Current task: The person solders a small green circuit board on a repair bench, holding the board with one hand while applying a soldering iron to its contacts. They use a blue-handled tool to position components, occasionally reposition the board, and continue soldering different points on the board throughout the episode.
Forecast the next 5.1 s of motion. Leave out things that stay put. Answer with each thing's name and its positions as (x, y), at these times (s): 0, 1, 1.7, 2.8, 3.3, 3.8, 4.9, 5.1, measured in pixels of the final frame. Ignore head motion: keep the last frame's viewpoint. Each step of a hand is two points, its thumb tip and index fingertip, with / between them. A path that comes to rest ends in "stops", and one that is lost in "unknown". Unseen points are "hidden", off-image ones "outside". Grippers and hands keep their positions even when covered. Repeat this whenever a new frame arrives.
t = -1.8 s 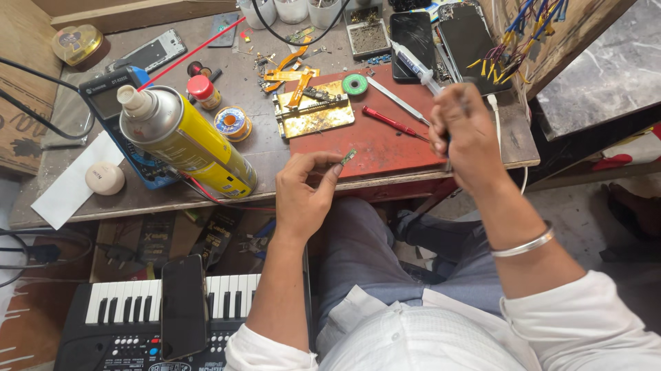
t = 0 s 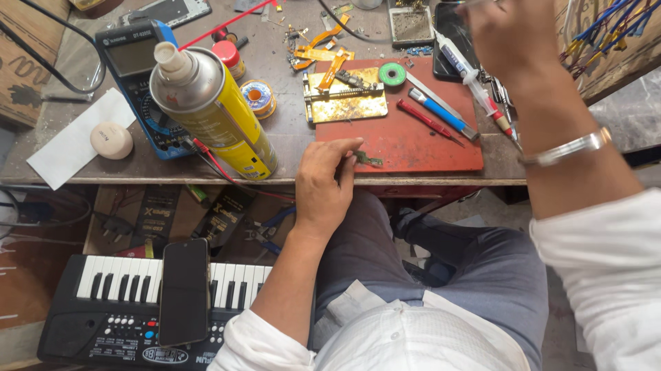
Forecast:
small green circuit board: (367, 160) (427, 152) (393, 129) (399, 123) (410, 131) (413, 132) (405, 116) (402, 116)
grey-blue soldering iron: hidden (502, 146) (460, 135) (477, 120) (475, 127) (479, 123) (491, 118) (480, 121)
left hand: (353, 159)/(360, 142) (420, 160)/(417, 131) (396, 142)/(391, 117) (399, 136)/(407, 121) (399, 139)/(403, 121) (403, 140)/(409, 130) (406, 121)/(404, 109) (401, 128)/(403, 105)
right hand: outside/(461, 5) (490, 141)/(474, 118) (433, 130)/(439, 119) (459, 112)/(463, 106) (452, 121)/(455, 111) (457, 116)/(460, 106) (466, 112)/(468, 102) (456, 115)/(455, 103)

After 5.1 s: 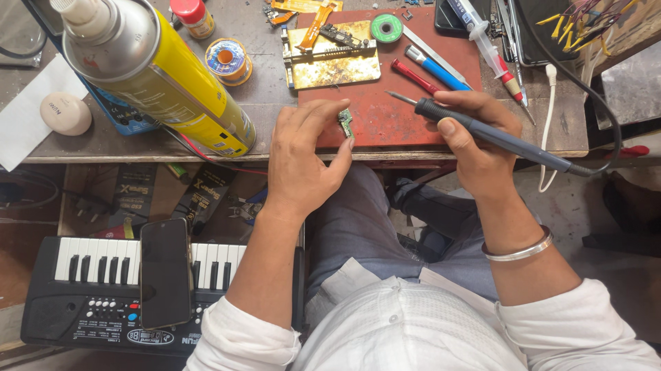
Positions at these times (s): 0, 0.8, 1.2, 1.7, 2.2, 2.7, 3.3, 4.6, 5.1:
small green circuit board: (346, 124) (333, 106) (346, 145) (390, 265) (402, 368) (363, 315) (267, 141) (293, 161) (321, 136)
grey-blue soldering iron: (485, 132) (431, 134) (444, 172) (495, 278) outside (553, 321) outside (411, 94) (433, 134)
left hand: (346, 143)/(345, 104) (331, 122)/(327, 83) (344, 159)/(342, 123) (400, 272)/(389, 245) (417, 370)/(408, 353) (371, 329)/(351, 300) (283, 166)/(252, 110) (305, 177)/(279, 132) (325, 156)/(310, 104)
right hand: (443, 121)/(443, 97) (382, 123)/(381, 111) (396, 161)/(395, 152) (436, 263)/(436, 252) (461, 363)/(457, 340) (468, 288)/(471, 269) outside (382, 85)/(366, 59) (387, 132)/(393, 109)

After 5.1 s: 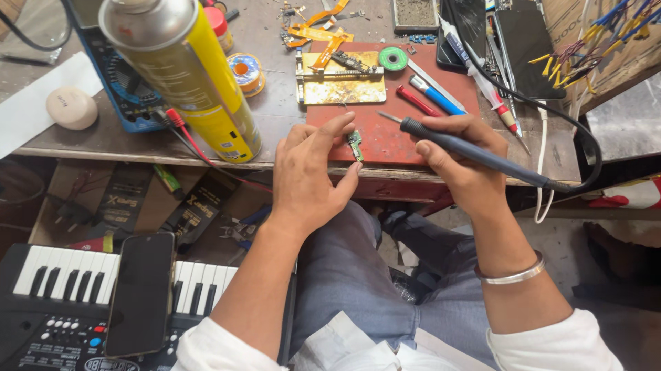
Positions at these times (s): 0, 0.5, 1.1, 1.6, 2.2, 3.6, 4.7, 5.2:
small green circuit board: (355, 145) (356, 119) (358, 117) (358, 119) (358, 118) (359, 117) (353, 119) (352, 120)
grey-blue soldering iron: (470, 150) (459, 146) (451, 148) (450, 151) (450, 150) (451, 150) (445, 153) (445, 154)
left hand: (355, 168)/(350, 111) (356, 142)/(348, 86) (358, 139)/(351, 86) (359, 140)/(351, 88) (359, 139)/(353, 90) (360, 139)/(354, 93) (354, 140)/(348, 100) (354, 141)/(348, 103)
right hand: (421, 147)/(427, 124) (405, 144)/(417, 129) (401, 146)/(407, 129) (399, 148)/(405, 132) (400, 148)/(406, 132) (401, 144)/(411, 129) (392, 149)/(403, 132) (391, 148)/(404, 134)

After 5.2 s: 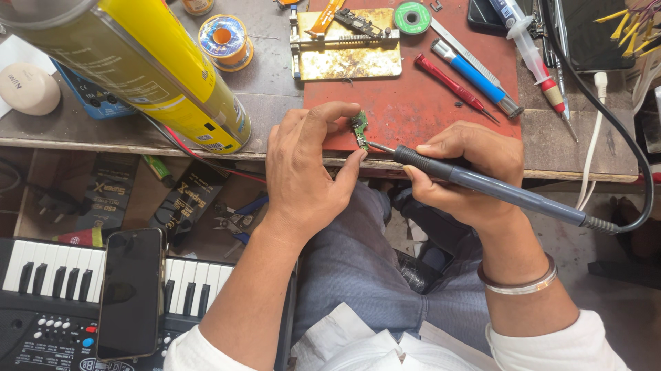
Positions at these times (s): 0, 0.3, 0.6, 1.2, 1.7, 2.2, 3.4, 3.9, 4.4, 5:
small green circuit board: (359, 130) (360, 130) (360, 130) (361, 131) (352, 125) (351, 125) (351, 127) (344, 119) (333, 102) (330, 97)
grey-blue soldering iron: (486, 183) (485, 184) (485, 185) (490, 183) (480, 180) (474, 179) (469, 181) (480, 167) (477, 158) (475, 155)
left hand: (361, 156)/(353, 108) (362, 156)/(352, 110) (362, 155)/(352, 110) (361, 154)/(351, 108) (354, 151)/(345, 103) (352, 150)/(342, 112) (351, 151)/(338, 119) (345, 147)/(333, 97) (335, 135)/(321, 83) (331, 133)/(315, 82)
right hand: (411, 167)/(430, 150) (410, 167)/(429, 150) (409, 167)/(431, 150) (415, 164)/(434, 149) (405, 164)/(422, 146) (401, 162)/(420, 145) (401, 161)/(421, 146) (404, 157)/(419, 142) (401, 150)/(418, 131) (392, 143)/(415, 125)

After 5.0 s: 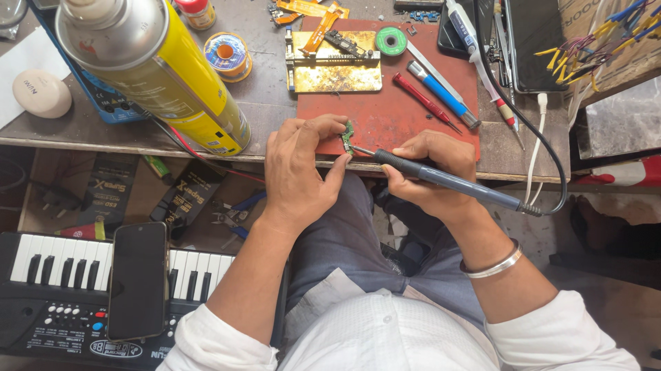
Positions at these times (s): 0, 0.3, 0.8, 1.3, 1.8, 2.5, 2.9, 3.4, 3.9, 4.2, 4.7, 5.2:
small green circuit board: (347, 137) (348, 137) (345, 137) (344, 134) (343, 135) (342, 135) (343, 135) (339, 134) (339, 132) (329, 117) (329, 121) (330, 130)
grey-blue soldering iron: (444, 178) (444, 179) (447, 178) (441, 178) (438, 176) (437, 177) (437, 180) (430, 181) (431, 180) (417, 169) (412, 167) (378, 150)
left hand: (346, 160)/(339, 129) (347, 160)/(340, 128) (343, 159)/(337, 125) (342, 158)/(335, 123) (342, 157)/(334, 125) (342, 158)/(333, 126) (341, 157)/(334, 122) (338, 156)/(331, 122) (337, 156)/(329, 125) (326, 142)/(321, 103) (329, 143)/(322, 107) (347, 106)/(347, 85)
right hand: (388, 167)/(404, 155) (388, 167)/(404, 155) (391, 165)/(404, 154) (386, 168)/(399, 156) (384, 165)/(399, 154) (382, 169)/(399, 156) (383, 169)/(398, 157) (381, 170)/(394, 155) (380, 170)/(394, 156) (371, 160)/(387, 146) (370, 160)/(385, 147) (377, 149)/(379, 146)

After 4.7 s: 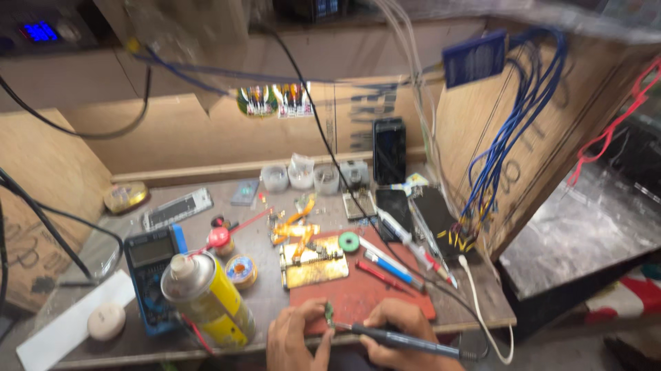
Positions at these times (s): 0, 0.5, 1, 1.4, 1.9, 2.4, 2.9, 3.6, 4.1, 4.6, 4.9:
grey-blue soldering iron: (403, 340) (373, 330) (380, 335) (399, 341) (412, 349) (411, 348) (413, 335) (409, 323) (409, 323) stops
left hand: (331, 331)/(321, 304) (339, 300)/(336, 286) (332, 296)/(337, 290) (339, 314)/(328, 295) (327, 343)/(326, 312) (323, 338)/(322, 314) (322, 337)/(317, 312) stops
right hand: (367, 340)/(376, 326) (371, 329)/(373, 326) (369, 330)/(369, 326) (365, 336)/(372, 328) (371, 347)/(375, 333) (369, 343)/(370, 328) (362, 332)/(369, 319) (361, 327)/(365, 318) stops

